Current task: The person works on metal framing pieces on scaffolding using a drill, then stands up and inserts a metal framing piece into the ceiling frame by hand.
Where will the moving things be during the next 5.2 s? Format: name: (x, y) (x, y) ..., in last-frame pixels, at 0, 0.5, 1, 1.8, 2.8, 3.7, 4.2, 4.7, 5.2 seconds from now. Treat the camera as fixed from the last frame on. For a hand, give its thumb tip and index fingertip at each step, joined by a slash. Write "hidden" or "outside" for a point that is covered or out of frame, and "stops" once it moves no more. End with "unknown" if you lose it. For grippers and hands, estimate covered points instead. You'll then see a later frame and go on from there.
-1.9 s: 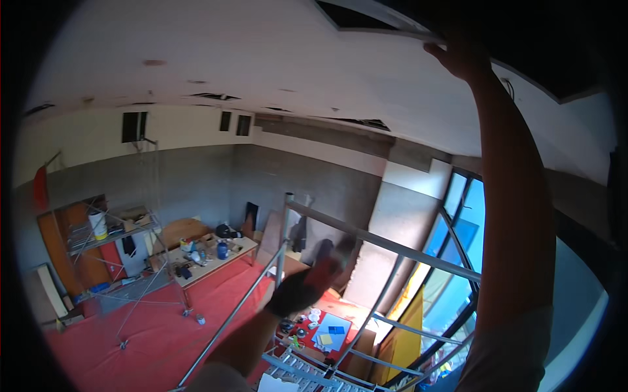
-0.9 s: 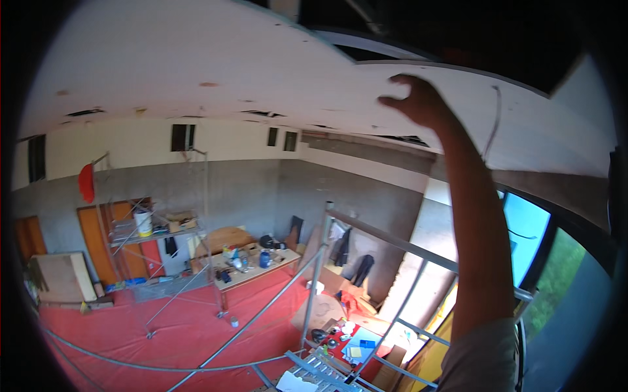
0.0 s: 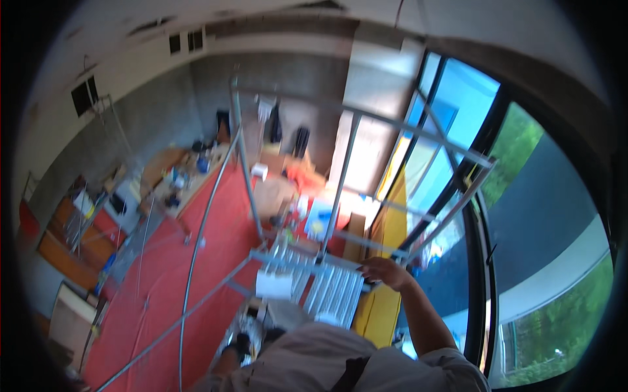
red cordless drill: (242, 341) (241, 352) (240, 357) outside outside outside (236, 380) (228, 384) (225, 387)
left hand: (256, 337)/(251, 338) (247, 364)/(242, 365) (246, 368)/(241, 368) outside outside outside (239, 390)/(237, 389) (234, 391)/(230, 391) outside
right hand: (364, 271)/(360, 266) (364, 340)/(375, 340) (339, 317)/(347, 316) (334, 304)/(341, 299) (322, 327)/(332, 325) (307, 342)/(316, 337) (309, 342)/(319, 334) (314, 342)/(322, 332) (303, 356)/(314, 348)

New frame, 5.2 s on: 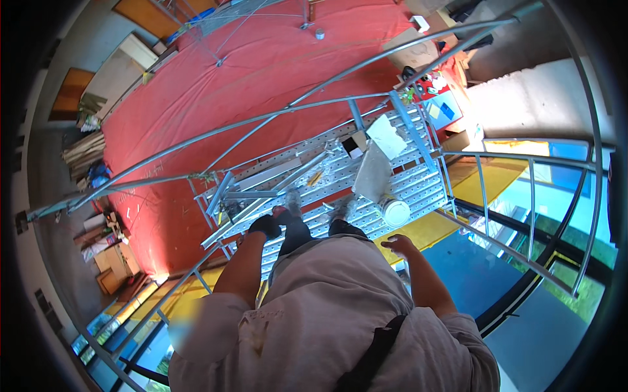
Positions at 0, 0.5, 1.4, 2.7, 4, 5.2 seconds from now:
red cordless drill: (281, 213) (265, 239) (261, 249) (236, 216) (316, 175) (322, 184)
left hand: (280, 229)/(275, 223) (263, 250)/(261, 247) (258, 260)/(259, 259) (229, 228)/(227, 225) (300, 182)/(303, 178) (326, 183)/(324, 182)
right hand: (381, 242)/(390, 239) (360, 230)/(372, 224) (352, 223)/(361, 214) (330, 253)/(341, 250) (327, 265)/(322, 272) (356, 213)/(365, 204)

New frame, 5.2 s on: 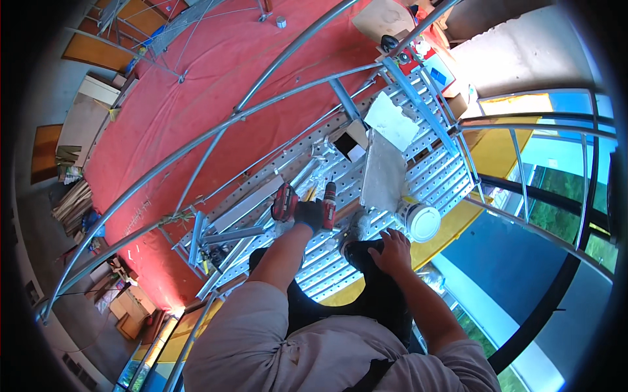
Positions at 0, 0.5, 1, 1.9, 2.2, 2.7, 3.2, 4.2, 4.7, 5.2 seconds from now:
red cordless drill: (316, 209) (326, 190) (321, 187) (313, 190) stops
wide flat metal framing piece: (245, 204) (245, 204) (245, 204) (245, 204) (245, 204) (234, 215) (242, 254) (216, 261) stops
left hand: (321, 207)/(317, 205) (328, 187)/(325, 184) (325, 185)/(323, 183) (233, 234)/(226, 236) (231, 223)/(226, 214) (234, 214)/(234, 213) (236, 257)/(237, 256) (242, 207)/(239, 199) (248, 210)/(243, 199) (212, 221)/(210, 220)
right hand: (373, 248)/(383, 231) (368, 212)/(377, 199) (366, 191)/(376, 178) (290, 56)/(296, 38) (299, 49)/(302, 31) (301, 49)/(302, 26) (301, 48)/(304, 26) (307, 45)/(309, 24) (312, 40)/(311, 24) (302, 52)/(302, 35)

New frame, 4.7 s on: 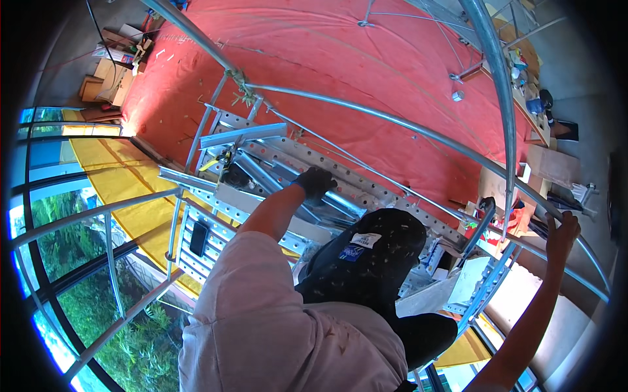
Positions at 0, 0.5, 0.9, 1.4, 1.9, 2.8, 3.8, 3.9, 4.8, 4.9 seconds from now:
red cordless drill: (406, 270) (406, 270) (406, 270) (406, 270) (406, 270) (387, 261) (457, 282) (459, 284) (485, 280) (486, 281)
short metal framing channel: (332, 196) (287, 144) (327, 139) (496, 235) (528, 323) (506, 337) (497, 349) (497, 348) (501, 331) (502, 331)
left hand: (324, 191)/(334, 178) (275, 143)/(274, 140) (283, 137)/(294, 132) (372, 156)/(385, 146) (506, 246)/(519, 233) (378, 259)/(385, 252) (438, 283)/(443, 268) (441, 283)/(446, 269) (473, 271)/(471, 264) (471, 274)/(470, 267)
right hand: (554, 216)/(566, 213) (549, 216)/(563, 214) (547, 216)/(562, 217) (545, 206)/(562, 207) (515, 276)/(509, 247) (495, 305)/(493, 295) (488, 328)/(485, 324) (488, 327)/(485, 324) (495, 311)/(490, 306) (496, 308)/(491, 304)

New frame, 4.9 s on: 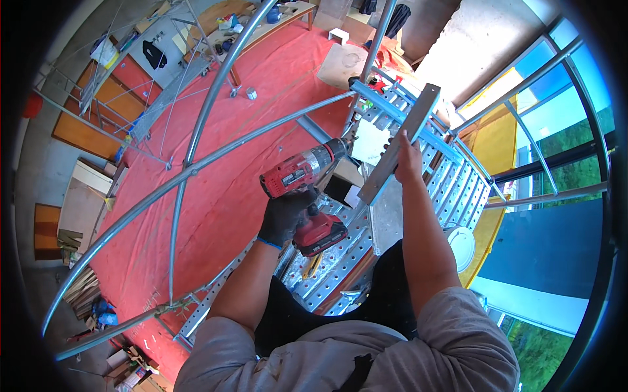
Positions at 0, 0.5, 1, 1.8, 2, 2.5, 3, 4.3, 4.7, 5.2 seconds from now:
red cordless drill: (302, 186) (316, 200) (336, 208) (342, 208) (342, 214) (337, 209) (341, 217) (315, 197) (313, 190) (317, 206)
short metal framing channel: (401, 143) (413, 137) (424, 133) (420, 121) (413, 119) (411, 117) (423, 118) (381, 144) (379, 144) (399, 139)
left hand: (311, 191)/(311, 186) (327, 210)/(327, 196) (340, 227)/(342, 202) (342, 223)/(343, 203) (342, 225)/(346, 199) (343, 228)/(346, 202) (345, 231)/(347, 202) (326, 198)/(323, 185) (324, 186)/(319, 177) (333, 202)/(328, 202)
right hand: (403, 127)/(400, 132) (418, 122)/(407, 126) (431, 121)/(418, 121) (418, 117)/(406, 117) (407, 117)/(398, 119) (403, 116)/(391, 118) (416, 115)/(404, 115) (373, 142)/(378, 142) (371, 146)/(369, 145) (395, 124)/(393, 132)

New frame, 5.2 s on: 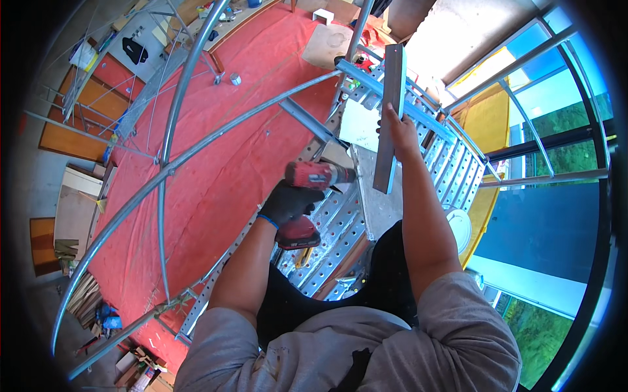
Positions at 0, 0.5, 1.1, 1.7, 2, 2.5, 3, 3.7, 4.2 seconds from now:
red cordless drill: (306, 191) (323, 230) (327, 236) stops
short metal framing channel: (391, 119) (380, 125) (377, 131) (395, 157) (363, 154) (314, 172) hidden (569, 274) (481, 354)
shiny metal framing channel: hidden hidden hidden (232, 289) (232, 289) (255, 274) (221, 271) outside outside
left hand: (322, 189)/(317, 189) (336, 233)/(328, 229) (309, 209)/(296, 205) (290, 214)/(282, 215) (295, 225)/(294, 219) (253, 271)/(247, 267) (232, 286)/(228, 274) (142, 346)/(139, 330) (117, 335)/(115, 321)
right hand: (386, 103)/(384, 111) (363, 115)/(372, 121) (352, 127)/(366, 126) (378, 146)/(378, 151) (343, 164)/(354, 155) (306, 220)/(299, 188) unknown

